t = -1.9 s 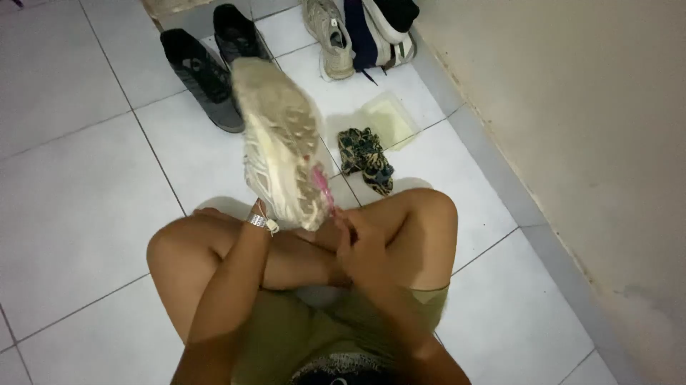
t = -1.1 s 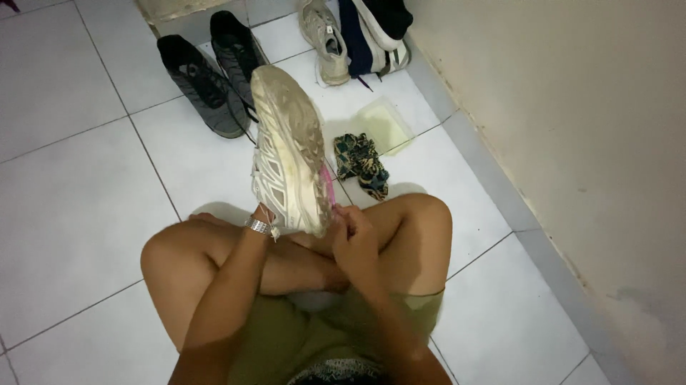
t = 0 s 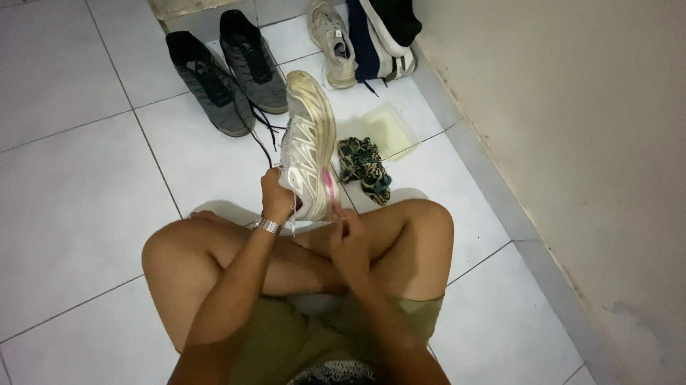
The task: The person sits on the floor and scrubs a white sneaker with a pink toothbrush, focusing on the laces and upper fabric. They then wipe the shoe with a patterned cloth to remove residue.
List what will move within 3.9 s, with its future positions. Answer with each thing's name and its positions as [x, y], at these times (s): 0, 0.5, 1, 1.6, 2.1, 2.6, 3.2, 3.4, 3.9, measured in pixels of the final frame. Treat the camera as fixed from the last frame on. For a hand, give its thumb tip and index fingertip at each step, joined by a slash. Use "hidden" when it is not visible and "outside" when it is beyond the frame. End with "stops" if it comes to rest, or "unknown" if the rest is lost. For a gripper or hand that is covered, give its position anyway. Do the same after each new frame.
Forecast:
white sneaker: [308, 147] [311, 146] [295, 147] [300, 149] [301, 153] [297, 150] [301, 149] [301, 148] [292, 151]
pink toothbrush: [331, 192] [335, 184] [321, 196] [324, 182] [324, 179] [321, 191] [324, 198] [323, 196] [319, 215]
right hand: [338, 218]/[334, 214] [337, 212]/[330, 212] [327, 218]/[321, 219] [328, 208]/[324, 204] [327, 206]/[323, 202] [327, 214]/[324, 204] [329, 218]/[322, 216] [329, 223]/[324, 216] [325, 236]/[319, 234]

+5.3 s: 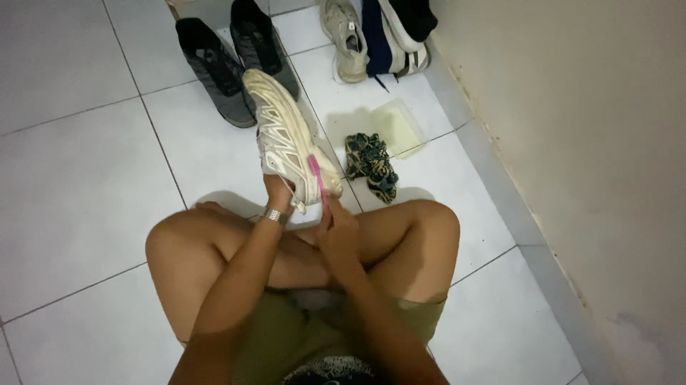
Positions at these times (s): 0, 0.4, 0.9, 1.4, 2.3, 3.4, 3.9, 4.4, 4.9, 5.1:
white sneaker: [287, 137] [302, 135] [329, 140] [318, 140] [314, 140] [325, 139] [327, 140] [321, 147] [328, 148] [335, 152]
pink toothbrush: [319, 179] [320, 188] [334, 178] [331, 174] [326, 187] [341, 170] [352, 164] [347, 172] [345, 186] [358, 177]
left hand: [301, 165]/[290, 168] [303, 170]/[287, 172] [308, 166]/[303, 165] [301, 168]/[299, 168] [303, 167]/[296, 170] [306, 177]/[300, 141] [311, 178]/[305, 139] [311, 181]/[312, 133] [298, 184]/[306, 132] [304, 188]/[308, 134]
right hand: [324, 208]/[322, 198] [325, 213]/[322, 206] [335, 209]/[332, 208] [329, 203]/[326, 198] [328, 213]/[325, 211] [343, 194]/[339, 195] [354, 192]/[347, 191] [345, 198]/[338, 202] [344, 210]/[336, 213] [354, 198]/[349, 196]

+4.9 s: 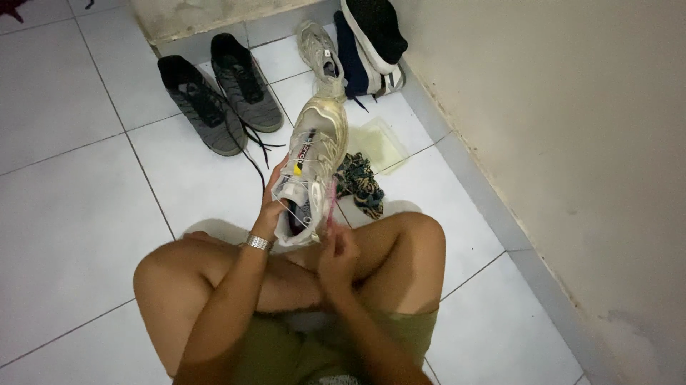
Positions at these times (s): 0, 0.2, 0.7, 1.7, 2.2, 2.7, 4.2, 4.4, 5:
white sneaker: [311, 169] [318, 172] [327, 180] [327, 184] [323, 186] [320, 182] [338, 194] [337, 193] [332, 188]
pink toothbrush: [330, 204] [343, 195] [356, 184] [354, 173] [329, 201] [329, 194] [389, 178] [376, 184] [368, 171]
left hand: [283, 206]/[288, 155] [289, 210]/[291, 156] [317, 208]/[297, 156] [322, 206]/[306, 184] [321, 202]/[307, 183] [317, 201]/[306, 181] [328, 210]/[324, 194] [328, 211]/[324, 192] [318, 205]/[317, 192]
right hand: [331, 229]/[323, 232] [339, 216]/[334, 214] [352, 201]/[346, 204] [359, 197]/[355, 200] [335, 224]/[331, 218] [339, 214]/[339, 224] [382, 205]/[375, 210] [375, 204]/[371, 209] [368, 193]/[363, 194]

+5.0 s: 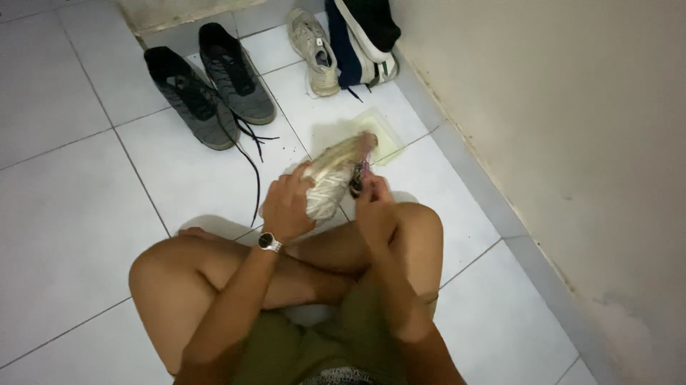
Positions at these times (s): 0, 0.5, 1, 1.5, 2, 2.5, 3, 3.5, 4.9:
pink toothbrush: [366, 161] [345, 168] [364, 161] [377, 145] [361, 150] [366, 154] [361, 152] [369, 138] [372, 153]
left hand: [316, 197]/[314, 184] [318, 199]/[312, 180] [325, 197]/[311, 181] [325, 204]/[307, 183] [325, 204]/[310, 186] [318, 194]/[291, 167] [316, 196]/[291, 165] [315, 198]/[291, 171] [313, 199]/[290, 175]
right hand: [365, 184]/[361, 184] [356, 191]/[355, 191] [363, 183]/[360, 184] [368, 173]/[364, 174] [364, 177]/[360, 173] [368, 176]/[365, 176] [364, 168]/[361, 172] [367, 165]/[363, 163] [366, 179]/[363, 176]

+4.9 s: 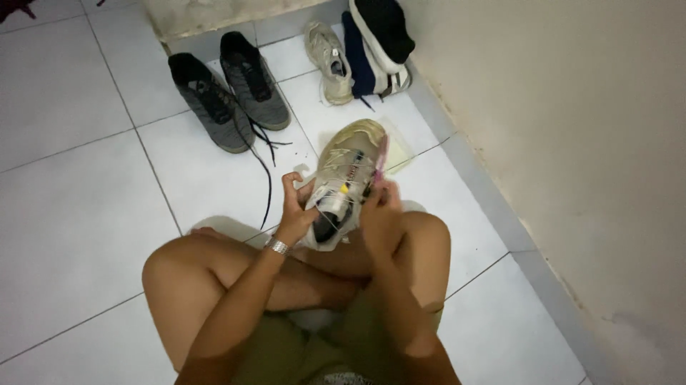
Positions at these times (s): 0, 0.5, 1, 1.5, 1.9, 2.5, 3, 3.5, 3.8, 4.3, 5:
white sneaker: [343, 182] [334, 176] [341, 180] [335, 180] [337, 186] [338, 184] [333, 178] [333, 180] [320, 179] [308, 182] [306, 189]
pink toothbrush: [381, 163] [364, 176] [381, 154] [362, 174] [368, 171] [368, 172] [374, 160] [360, 164] [343, 173] [325, 182] [325, 157]
left hand: [322, 206]/[300, 182] [316, 200]/[294, 179] [320, 201]/[298, 171] [315, 206]/[307, 168] [320, 207]/[310, 170] [323, 208]/[312, 169] [317, 203]/[306, 164] [317, 203]/[303, 161] [313, 196]/[292, 164] [309, 185]/[284, 177] [299, 196]/[290, 179]
right hand: [374, 189]/[371, 185] [363, 190]/[364, 186] [371, 182]/[365, 183] [360, 187]/[360, 186] [365, 186]/[361, 189] [368, 187]/[362, 188] [374, 182]/[368, 182] [364, 186]/[359, 185] [353, 196]/[349, 195] [320, 207]/[332, 193] [319, 184]/[322, 187]

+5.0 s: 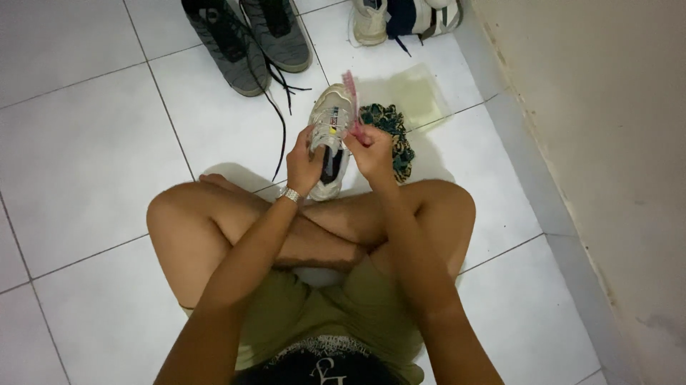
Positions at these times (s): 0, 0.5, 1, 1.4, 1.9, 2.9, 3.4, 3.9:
white sneaker: [330, 139] [329, 138] [331, 139] [327, 141] [320, 133] [300, 132] [301, 128] [315, 129]
pink toothbrush: [354, 104] [372, 99] [334, 181] [328, 183] [318, 176] [302, 172] [296, 177] [305, 159]
left hand: [323, 146]/[314, 126] [326, 151]/[321, 138] [324, 144]/[308, 128] [322, 145]/[308, 138] [296, 144]/[304, 144] [268, 148]/[280, 154] [276, 151]/[281, 153] [289, 149]/[286, 143]
right hand: [344, 135]/[348, 138] [360, 130]/[360, 126] [335, 200]/[335, 198] [327, 195]/[324, 190] [314, 194]/[311, 186] [296, 188]/[291, 189] [289, 193]/[288, 188] [299, 183]/[302, 167]

